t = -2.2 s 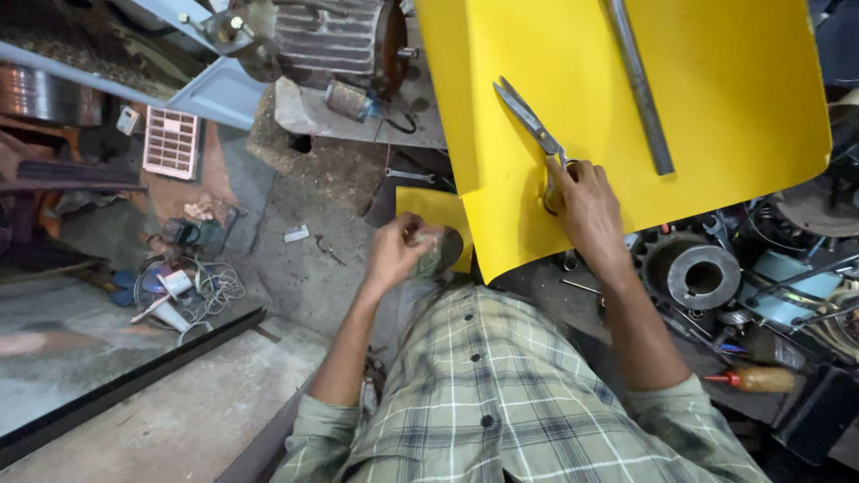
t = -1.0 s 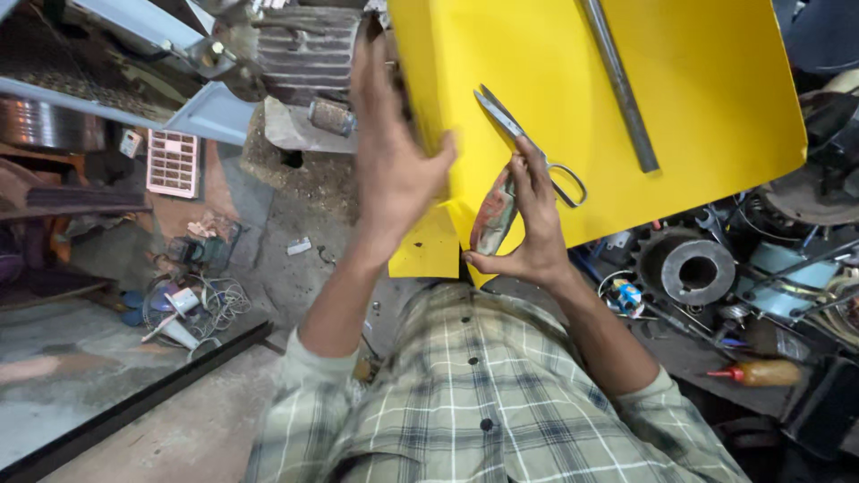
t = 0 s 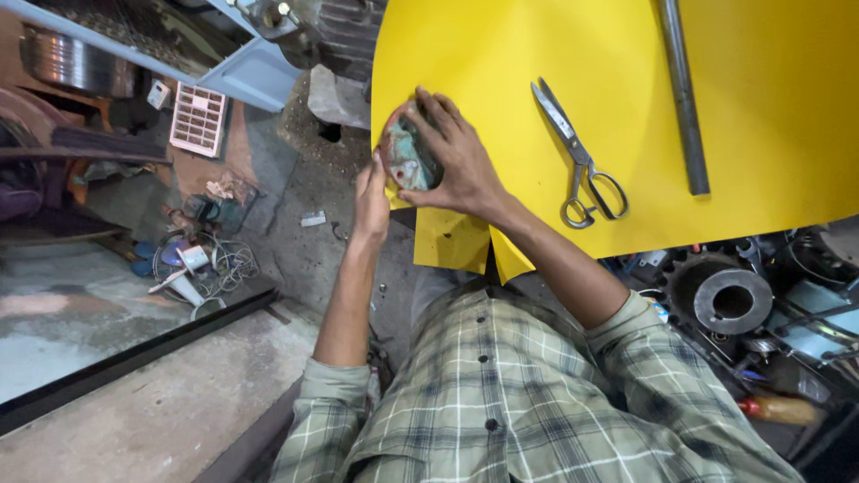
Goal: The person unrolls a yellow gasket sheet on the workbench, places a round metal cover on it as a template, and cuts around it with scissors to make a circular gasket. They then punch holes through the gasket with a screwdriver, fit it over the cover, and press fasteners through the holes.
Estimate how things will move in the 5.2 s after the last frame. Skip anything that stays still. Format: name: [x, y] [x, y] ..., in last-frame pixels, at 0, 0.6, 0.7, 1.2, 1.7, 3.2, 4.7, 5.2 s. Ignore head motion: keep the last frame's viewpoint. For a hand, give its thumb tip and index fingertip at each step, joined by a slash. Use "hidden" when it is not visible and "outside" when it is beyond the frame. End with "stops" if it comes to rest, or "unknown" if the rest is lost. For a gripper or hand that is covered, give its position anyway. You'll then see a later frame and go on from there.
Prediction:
steel scissors: [577, 152] [577, 152] [577, 152] [577, 152] [577, 152] [557, 173] [494, 160] [502, 143]
round green metal cover: [411, 152] [409, 152] [409, 151] [412, 150] [414, 156] [418, 165] [424, 169] [423, 170]
left hand: [375, 155]/[399, 143] [421, 165]/[420, 152] [421, 162]/[420, 147] [421, 156]/[418, 141] [424, 166]/[419, 147] [416, 169]/[408, 138] [419, 175]/[413, 149] [419, 176]/[415, 155]
right hand: [404, 196]/[409, 108] [398, 208]/[412, 111] [398, 209]/[412, 111] [422, 206]/[418, 111] [422, 210]/[417, 119] [558, 226]/[557, 197] [527, 186]/[497, 196] [535, 177]/[517, 174]

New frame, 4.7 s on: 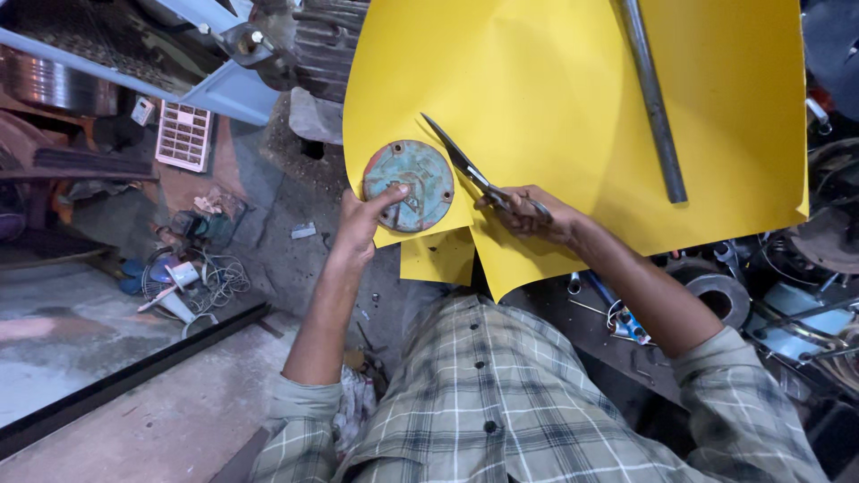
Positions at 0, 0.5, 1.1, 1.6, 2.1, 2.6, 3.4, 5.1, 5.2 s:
steel scissors: [476, 174] [484, 157] [475, 143] [463, 138] [446, 143] [437, 159] [734, 239] [698, 289] [685, 277]
round green metal cover: [408, 185] [407, 186] [406, 190] [402, 199] [402, 213] [415, 228] [432, 222] stops
large yellow gasket sheet: [577, 127] [580, 121] [582, 114] [589, 95] [596, 85] [653, 103] [653, 103] hidden hidden
plain yellow square piece: hidden hidden hidden hidden hidden [413, 227] [425, 217] [436, 227] [436, 227]
left hand: [404, 192]/[397, 166] [403, 193]/[399, 172] [399, 195]/[397, 176] [394, 204]/[396, 180] [396, 219]/[399, 188] [412, 232]/[415, 208] [419, 222]/[394, 207] unknown
right hand: [510, 198]/[482, 207] [518, 189]/[501, 185] [518, 177]/[498, 163] [511, 170]/[488, 150] [494, 171]/[467, 148] [490, 196]/[472, 161] [679, 276]/[743, 255] [645, 313]/[673, 300] [641, 307]/[668, 296]

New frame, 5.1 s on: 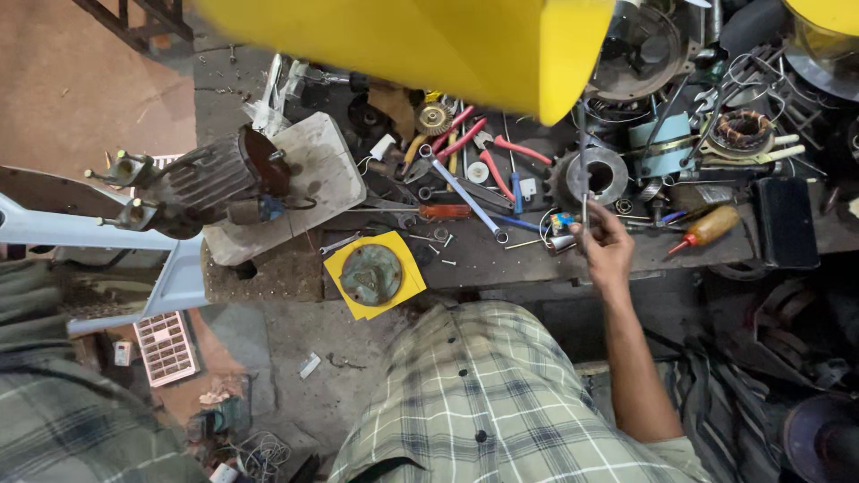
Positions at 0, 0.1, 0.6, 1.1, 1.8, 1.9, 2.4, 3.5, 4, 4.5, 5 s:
steel scissors: [585, 181] [571, 180] [514, 162] [520, 170] stops
round green metal cover: [372, 274] [372, 274] [372, 274] [372, 274] [372, 274] [372, 274] [376, 274] [382, 268] [389, 265] [386, 267] [383, 269]
large yellow gasket sheet: hidden hidden hidden outside outside outside [284, 441] stops
yellow square with dark spot: [407, 275] [407, 275] [407, 275] [407, 275] [407, 275] [407, 275] [407, 275] [312, 312] [313, 302] [366, 290] [471, 290]
plain yellow square piece: [369, 275] [369, 275] [369, 275] [369, 275] [369, 275] [369, 275] [369, 271] [304, 308] [310, 296] [367, 285] [469, 281]
right hand: [571, 226]/[583, 203] [566, 225]/[577, 203] [524, 200]/[526, 184] [448, 211]/[446, 194] [404, 259]/[396, 242] [412, 267]/[406, 249] [392, 312]/[377, 262] [393, 303]/[383, 268] [396, 299]/[376, 271] [403, 294]/[409, 276] [517, 307]/[511, 290]

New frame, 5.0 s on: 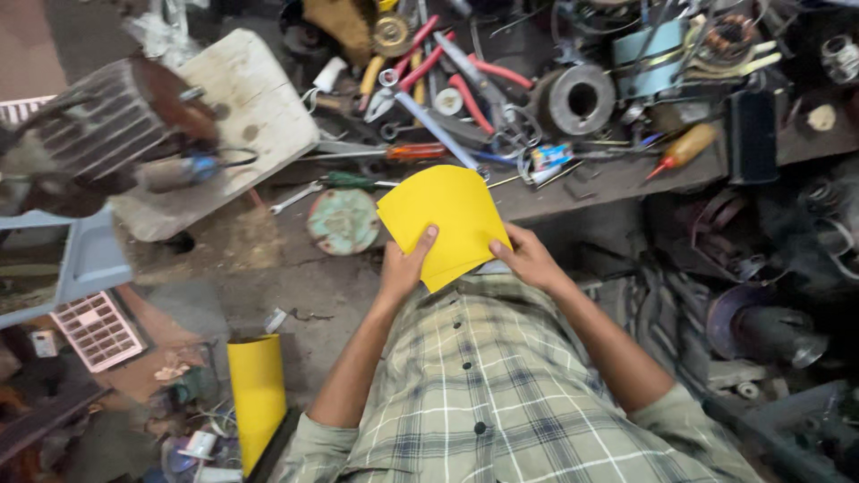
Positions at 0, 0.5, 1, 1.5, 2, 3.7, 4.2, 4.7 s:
round green metal cover: [344, 221] [344, 221] [344, 221] [344, 221] [344, 221] [317, 224] [318, 183] hidden
yellow square with dark spot: [446, 233] [431, 151] [403, 163] stops
plain yellow square piece: [442, 224] [413, 150] [412, 174] [412, 174] [412, 174] hidden [150, 160] [473, 171]
left hand: [431, 229]/[434, 229] [390, 198]/[387, 216] [465, 327]/[461, 342] [438, 330]/[440, 350] [405, 292]/[399, 303] unknown
right hand: [491, 244]/[483, 227] [674, 271]/[701, 264] [644, 271]/[675, 270] [576, 258]/[593, 264] [567, 256]/[579, 251] [333, 260]/[290, 210] [315, 206]/[299, 165] [519, 157]/[485, 145]

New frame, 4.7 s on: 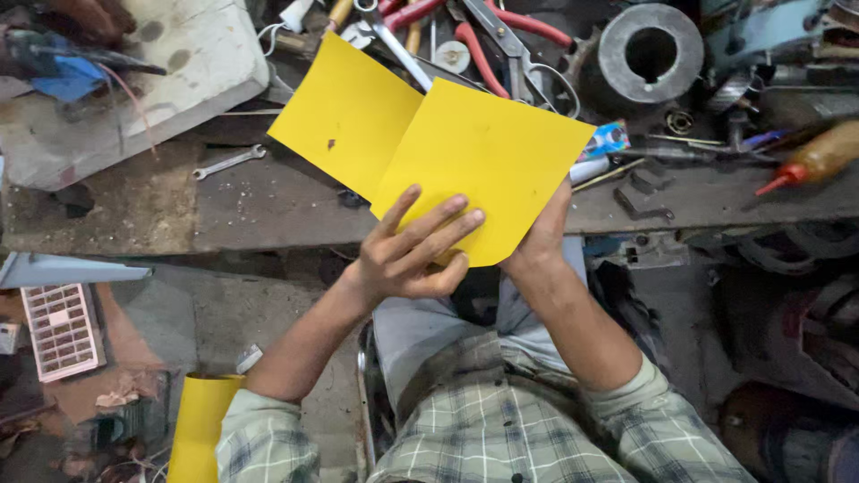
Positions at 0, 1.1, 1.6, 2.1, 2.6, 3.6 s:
round green metal cover: hidden [434, 235] [448, 237] [465, 234] [445, 246] [464, 281]
plain yellow square piece: [481, 168] [438, 200] [415, 208] [434, 219] [428, 227] [455, 275]
left hand: [458, 251]/[447, 259] [407, 237]/[412, 224] [349, 239]/[376, 216] [371, 230]/[402, 217] [377, 241]/[400, 224] [426, 288]/[434, 281]
right hand: [547, 143]/[499, 123] [432, 294]/[460, 200] [447, 301]/[472, 219] [460, 301]/[489, 225] [453, 306]/[458, 256] [491, 247]/[492, 246]

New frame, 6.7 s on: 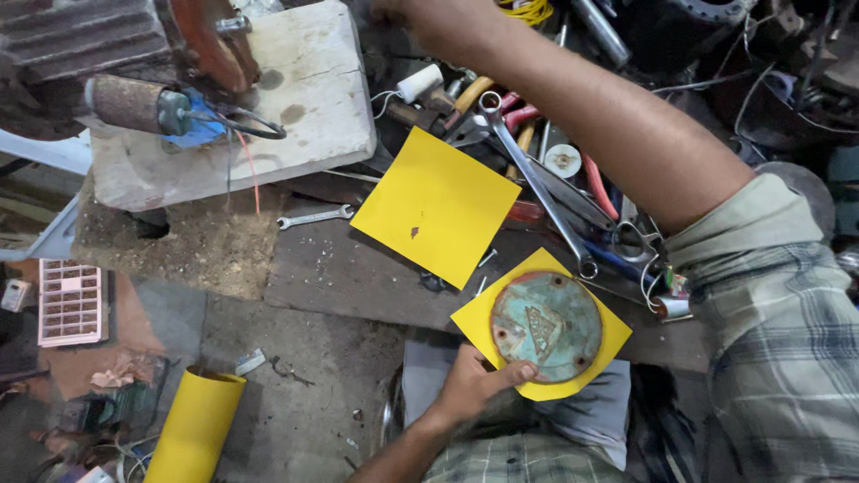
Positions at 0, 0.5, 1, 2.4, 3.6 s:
round green metal cover: [545, 326] [545, 319] [546, 317] [542, 324] [555, 310]
yellow square with dark spot: [436, 207] [435, 165] [338, 138] [348, 228] [348, 228]
orange-handled screwdriver: [523, 212] [523, 212] [523, 212] [764, 252] [753, 319]
right hand: [385, 20]/[377, 14] [435, 116]/[416, 67] [408, 96]/[415, 77] outside [828, 340]/[806, 261]

